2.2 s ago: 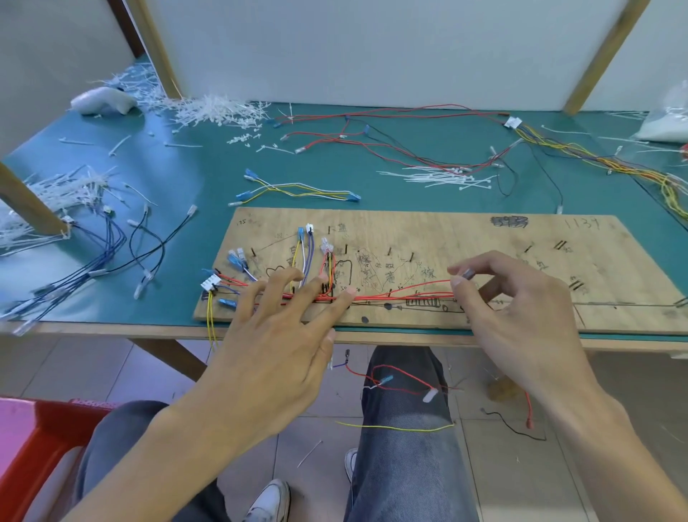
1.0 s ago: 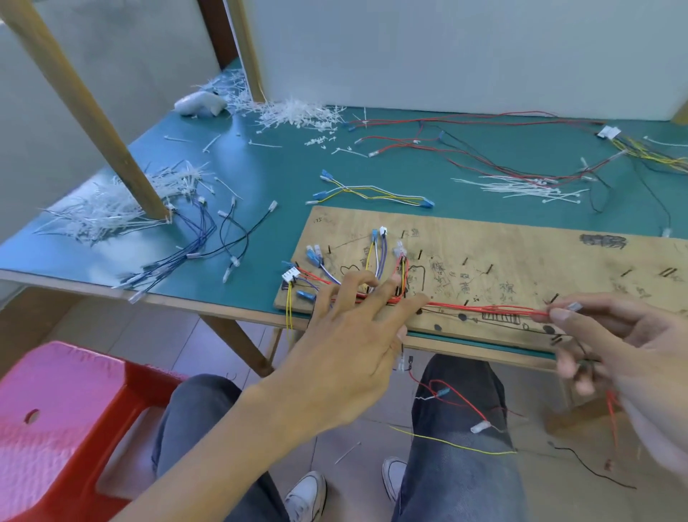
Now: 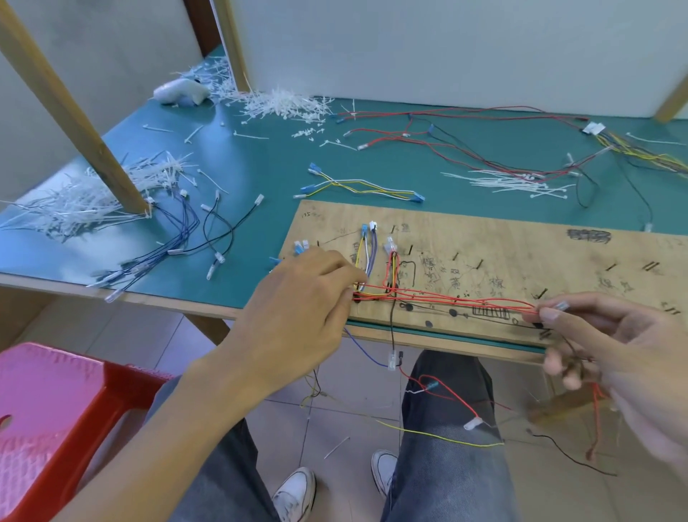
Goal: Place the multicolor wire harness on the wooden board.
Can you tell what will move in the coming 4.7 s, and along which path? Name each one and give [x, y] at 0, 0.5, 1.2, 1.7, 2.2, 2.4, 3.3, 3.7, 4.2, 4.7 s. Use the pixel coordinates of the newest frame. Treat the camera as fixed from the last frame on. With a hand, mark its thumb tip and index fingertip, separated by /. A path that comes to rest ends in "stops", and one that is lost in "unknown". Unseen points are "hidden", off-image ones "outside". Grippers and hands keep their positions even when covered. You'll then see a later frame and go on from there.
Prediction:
multicolor wire harness: [409, 296] [411, 298] [433, 306] [446, 303] [457, 304] [459, 304] [470, 306] [426, 301] [409, 300] [424, 302]
left hand: [349, 287]/[366, 280] [364, 305]/[380, 293] [386, 323]/[409, 309] [442, 297]/[437, 300] [421, 304]/[428, 307] [407, 303]/[419, 315] [412, 315]/[448, 320] [410, 368]/[445, 363] [427, 362]/[454, 337] [431, 388]/[451, 373]
right hand: [549, 314]/[538, 312] [547, 311]/[543, 314] [528, 276]/[529, 269] [545, 282]/[536, 270] [548, 294]/[543, 278] [533, 285]/[530, 282] [463, 243]/[477, 253] [468, 242]/[475, 251] [473, 238]/[480, 252] [469, 250]/[471, 248]

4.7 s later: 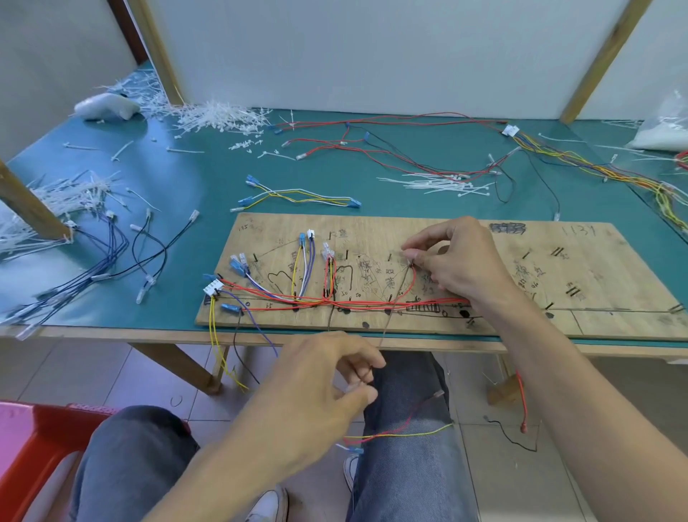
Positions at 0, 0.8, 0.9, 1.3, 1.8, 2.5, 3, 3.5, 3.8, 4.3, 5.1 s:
multicolor wire harness: [360, 305] [362, 305] [361, 305] [356, 305] [354, 304] [356, 304] [358, 305] [361, 305] [366, 305] [399, 304] [404, 304]
left hand: [368, 387]/[384, 370] [386, 364]/[382, 348] [365, 332]/[361, 320] [334, 245]/[329, 242] [341, 239]/[343, 238] [357, 258]/[341, 248] [336, 258]/[350, 252] [340, 275]/[346, 271] [334, 289]/[346, 277] [361, 329]/[388, 304] [384, 305]/[385, 312]
right hand: [402, 250]/[404, 248] [401, 295]/[390, 293] [402, 297]/[386, 295] [374, 306]/[381, 288] [371, 308]/[374, 314] [384, 337]/[388, 348] [383, 346]/[388, 349] [381, 349]/[390, 357] [394, 337]/[402, 346] [437, 335]/[443, 353] [478, 312]/[478, 317]

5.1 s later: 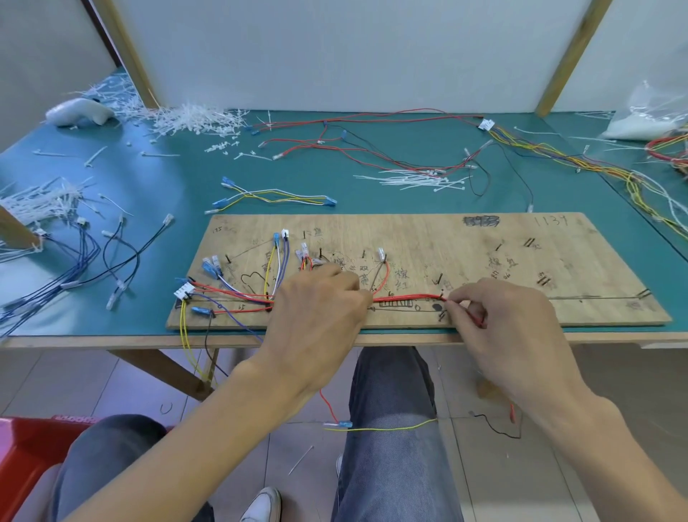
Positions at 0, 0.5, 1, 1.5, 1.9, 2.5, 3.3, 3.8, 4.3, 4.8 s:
multicolor wire harness: [376, 299] [376, 302] [361, 305] [329, 303] [326, 301] [320, 302] [307, 306] [307, 304] [317, 301] [321, 301]
left hand: [357, 302]/[358, 309] [356, 341]/[363, 297] [328, 299]/[363, 295] [268, 277]/[318, 277] [201, 298]/[248, 294] [225, 347]/[236, 305] [226, 367]/[264, 303] [228, 361]/[260, 303] [230, 365]/[254, 303] [230, 378]/[259, 310]
right hand: [449, 304]/[449, 310] [468, 377]/[455, 323] [300, 404]/[300, 381] [284, 387]/[298, 374] [236, 414]/[241, 407] [275, 381]/[277, 394] [317, 362]/[308, 349] [303, 250]/[294, 260] [305, 223]/[306, 237] [280, 227]/[287, 233]

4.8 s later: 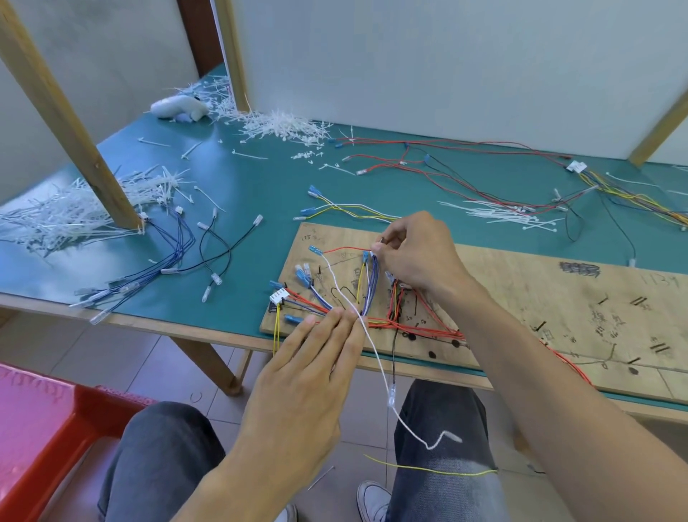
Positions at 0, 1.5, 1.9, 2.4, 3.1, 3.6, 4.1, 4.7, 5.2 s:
multicolor wire harness: [411, 328] [412, 329] [412, 330] [420, 331] [425, 333] [403, 324] [427, 334] [438, 331] [418, 330]
left hand: [315, 393]/[348, 327] [320, 258]/[323, 260] [318, 261]/[326, 260] [315, 263]/[323, 262] [314, 270]/[323, 264] [311, 263]/[321, 264] [344, 292]/[373, 284] [457, 401]/[469, 332] [484, 397]/[498, 340]
right hand: [371, 245]/[380, 252] [373, 260]/[368, 254] [363, 241]/[359, 217] [281, 322]/[303, 316] [324, 325]/[320, 312] [394, 364]/[386, 356] [430, 376]/[423, 386] [561, 350]/[555, 352] [553, 337]/[551, 332]

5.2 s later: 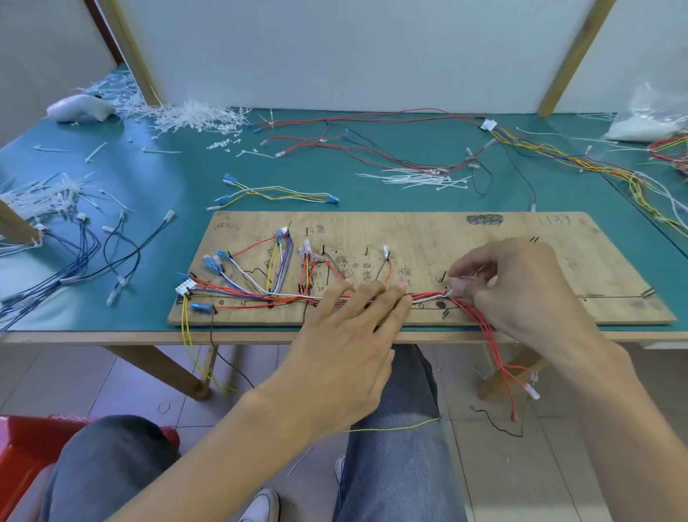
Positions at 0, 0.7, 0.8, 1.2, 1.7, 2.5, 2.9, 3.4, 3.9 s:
left hand: [390, 350]/[401, 295] [385, 352]/[402, 293] [384, 351]/[401, 294] [390, 350]/[406, 290] [389, 350]/[404, 308] [244, 313]/[240, 316] [181, 352]/[181, 357] [167, 351]/[173, 356] [163, 334]/[165, 340]
right hand: [452, 284]/[447, 280] [435, 285]/[436, 282] [435, 281]/[440, 278] [439, 277]/[449, 283] [453, 305]/[432, 302] [444, 283]/[419, 276] [305, 359]/[286, 357] [170, 425]/[169, 393] [262, 464]/[249, 460]

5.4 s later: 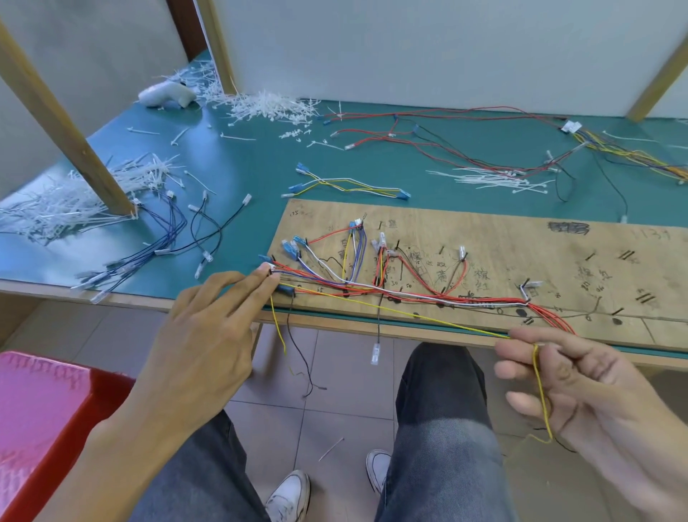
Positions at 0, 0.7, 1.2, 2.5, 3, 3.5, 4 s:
multicolor wire harness: [404, 295] [407, 295] [405, 294] [393, 288] [375, 288] [370, 289] [427, 297]
left hand: [243, 324]/[268, 277] [302, 347]/[335, 278] [353, 377]/[387, 310] [401, 369]/[432, 303] [429, 332]/[454, 310] [448, 300]/[464, 277] [421, 230]/[431, 228]
right hand: [537, 359]/[507, 344] [524, 310]/[502, 315] [516, 286]/[497, 285] [450, 244]/[444, 246] [442, 246]/[439, 248] [442, 248]/[442, 247] [458, 237]/[452, 241]

